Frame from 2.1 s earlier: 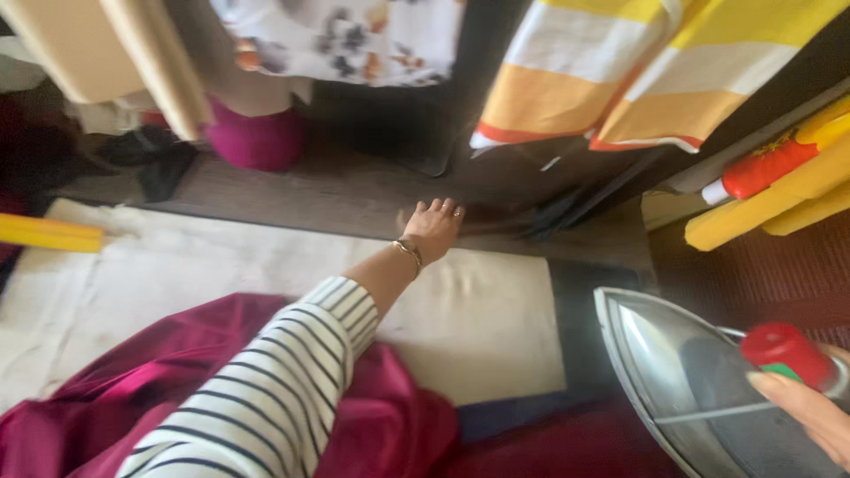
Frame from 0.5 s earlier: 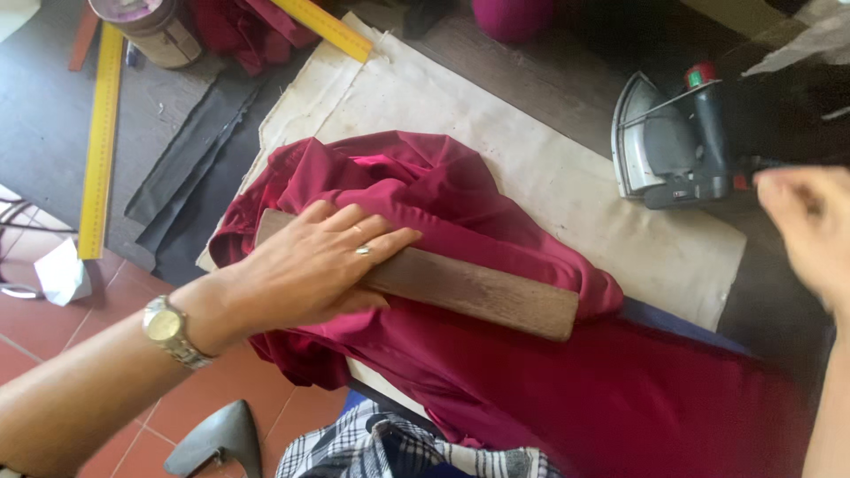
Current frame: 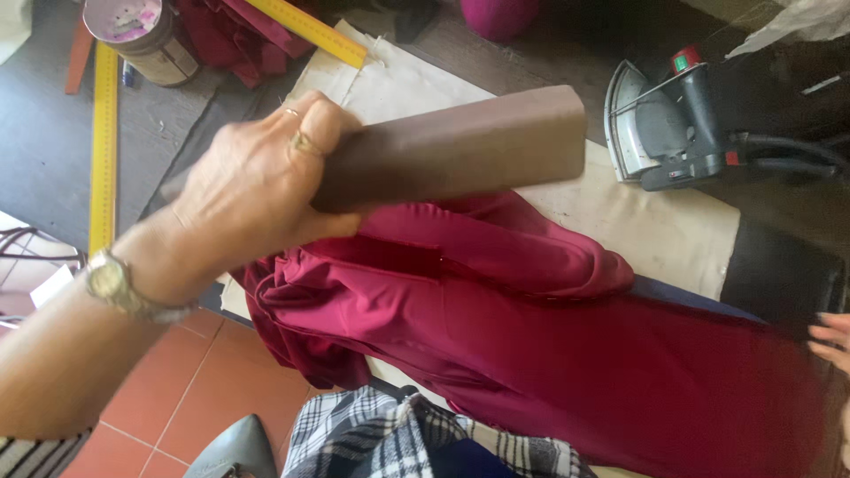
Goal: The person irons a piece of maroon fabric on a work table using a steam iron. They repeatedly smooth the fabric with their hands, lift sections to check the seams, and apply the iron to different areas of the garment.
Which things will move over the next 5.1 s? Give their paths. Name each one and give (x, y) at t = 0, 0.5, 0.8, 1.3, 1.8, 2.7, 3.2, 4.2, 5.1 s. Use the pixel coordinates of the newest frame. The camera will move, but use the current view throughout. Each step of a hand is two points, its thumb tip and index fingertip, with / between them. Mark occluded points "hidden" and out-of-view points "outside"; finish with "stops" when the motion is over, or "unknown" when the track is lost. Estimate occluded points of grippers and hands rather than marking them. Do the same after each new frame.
wooden clapper block: (385, 162) (321, 125) (271, 96) (260, 99) stops
maroon satin garment: (491, 319) (491, 319) (461, 259) (461, 270) (450, 278) (443, 291) (401, 281) (262, 250) (282, 281)
left hand: (365, 229)/(345, 148) (353, 179)/(325, 115) (294, 128)/(270, 89) (312, 151)/(311, 125) (279, 227)/(283, 205) (319, 237)/(327, 214) (319, 235)/(318, 223) (260, 255)/(263, 256) (269, 280)/(273, 279)

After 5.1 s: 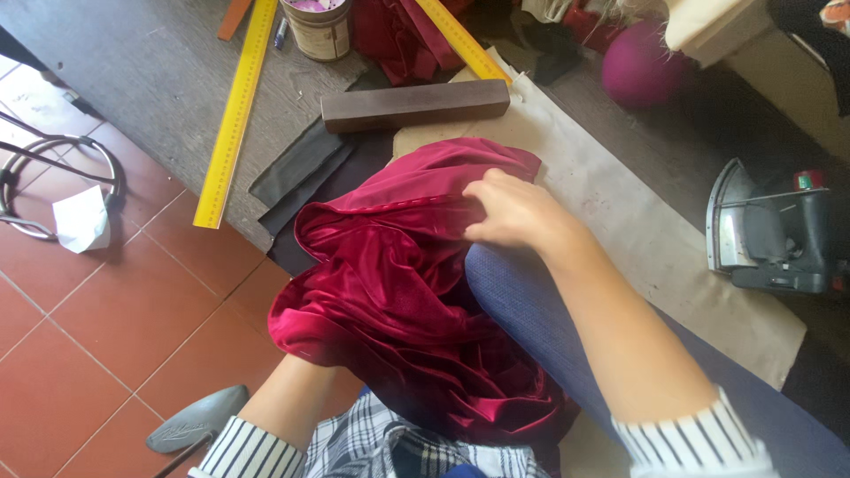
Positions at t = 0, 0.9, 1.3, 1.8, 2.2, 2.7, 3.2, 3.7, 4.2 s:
maroon satin garment: (405, 285) (368, 251) (370, 239) (422, 239) (407, 247) (404, 249) (402, 253) (387, 269) (355, 274)
left hand: (371, 275)/(374, 276) (402, 246)/(408, 245) (407, 240)/(415, 238) (407, 258)/(420, 243) (412, 292)/(422, 259) (404, 295)/(418, 284) (337, 239)/(381, 223) (337, 168)/(349, 141) (145, 157)/(183, 125)
right hand: (469, 238)/(467, 211) (461, 192)/(452, 190) (465, 221)/(442, 210) (652, 194)/(620, 164) (649, 219)/(647, 200) (662, 170)/(661, 145) (620, 78)/(618, 47) (388, 348)/(416, 276) (423, 298)/(409, 306)

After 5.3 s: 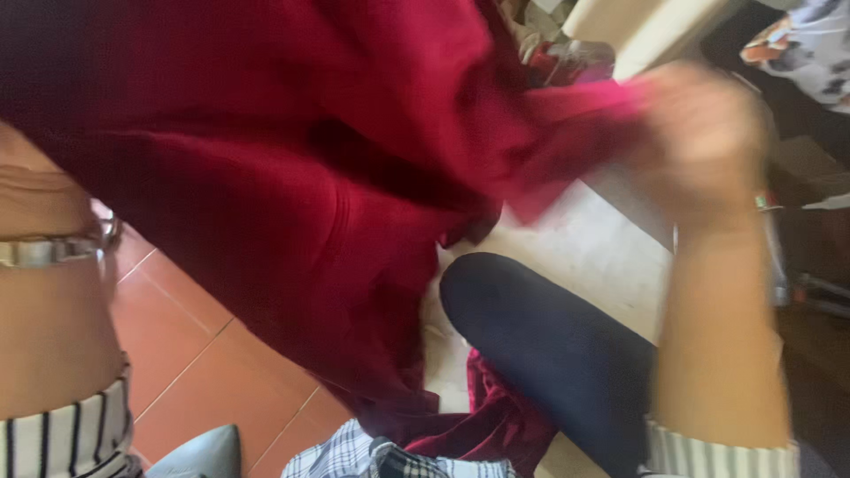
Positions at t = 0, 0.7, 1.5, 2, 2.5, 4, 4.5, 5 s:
maroon satin garment: (319, 173) (419, 241) (390, 237) (404, 229) (396, 234) (373, 264) (393, 233) (539, 309)
left hand: (200, 98)/(211, 81) (372, 207)/(348, 190) (361, 270)/(359, 261) (370, 276)/(348, 259) (332, 286)/(334, 278) (217, 189)/(222, 174) unknown
right hand: (640, 93)/(621, 106) (573, 230)/(569, 226) (545, 160)/(551, 138) (397, 288)/(407, 256) (415, 273)/(418, 274) (434, 429)/(442, 425) outside outside

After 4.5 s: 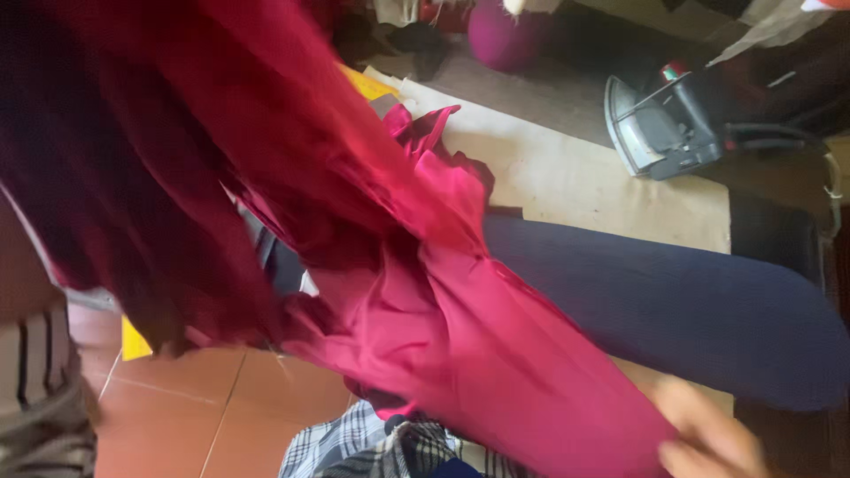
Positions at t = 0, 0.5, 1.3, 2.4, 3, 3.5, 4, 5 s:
maroon satin garment: (359, 232) (520, 246) (503, 216) (478, 223) (532, 240) (513, 229) (500, 214) (528, 229)
right hand: (617, 424)/(607, 416) (688, 360)/(684, 382) (643, 348)/(643, 361) (559, 403)/(545, 383) (772, 288)/(770, 287) (577, 205)/(568, 197) (540, 215)/(529, 212) (615, 238)/(603, 219)

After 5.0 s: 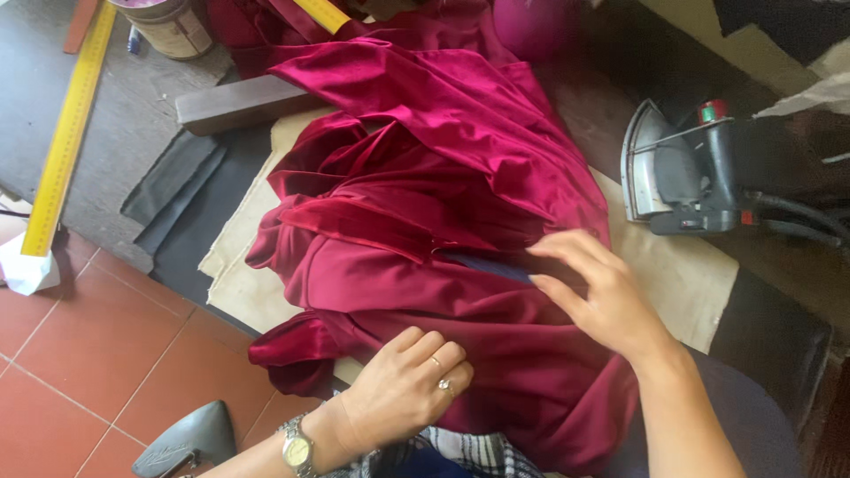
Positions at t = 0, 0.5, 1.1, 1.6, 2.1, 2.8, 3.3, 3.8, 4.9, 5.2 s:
maroon satin garment: (438, 246) (454, 251) (459, 258) (472, 289) (488, 301) (493, 299) (485, 300) (473, 297) (509, 271) (502, 287)
left hand: (466, 375)/(463, 379) (520, 463)/(508, 442) (364, 317)/(395, 291) (370, 309)/(371, 314) (368, 313)/(381, 316) (455, 412)/(453, 400) outside/(455, 450) outside/(450, 475) (356, 299)/(374, 253) (342, 283)/(365, 250)
right hand: (537, 287)/(532, 260) (612, 466)/outside outside (807, 463)/(816, 469) (690, 420)/(714, 433) (676, 422)/(667, 383) (680, 393)/(670, 379) (649, 381)/(650, 378) (794, 432)/(764, 402) (717, 437)/(692, 426)

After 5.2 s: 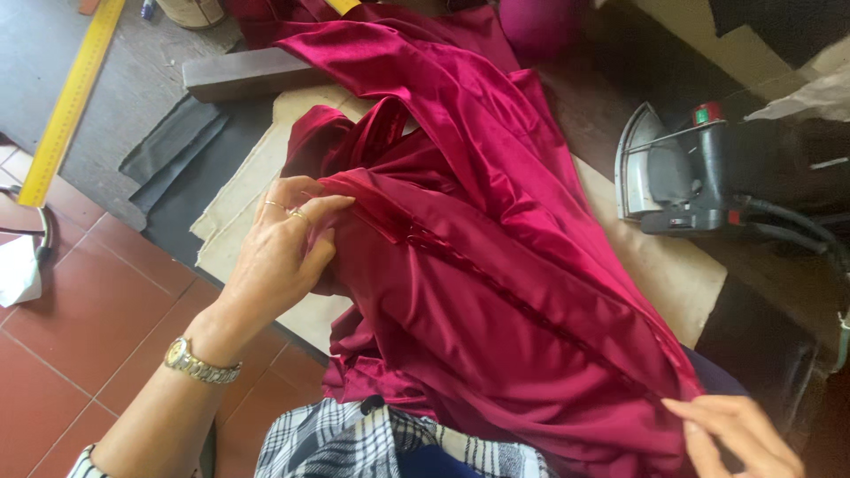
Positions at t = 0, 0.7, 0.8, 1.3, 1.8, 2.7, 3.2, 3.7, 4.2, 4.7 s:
maroon satin garment: (485, 259) (479, 257) (480, 255) (472, 258) (472, 263) (467, 262) stops
left hand: (326, 241)/(351, 210) (324, 206)/(317, 222) (321, 205)/(311, 216) (305, 200)/(292, 203) (381, 267)/(409, 240) (495, 397)/(504, 389) (547, 385)/(537, 348) (589, 352)/(578, 359) (596, 350)/(586, 356) (502, 401)/(508, 332)
right hand: (689, 423)/(665, 411) (603, 418)/(615, 393) (610, 418)/(613, 391) (628, 415)/(623, 400) (674, 429)/(664, 408) (703, 412)/(699, 396) (695, 416)/(695, 399) (708, 411)/(705, 393) (697, 412)/(693, 392) (696, 422)/(688, 402)

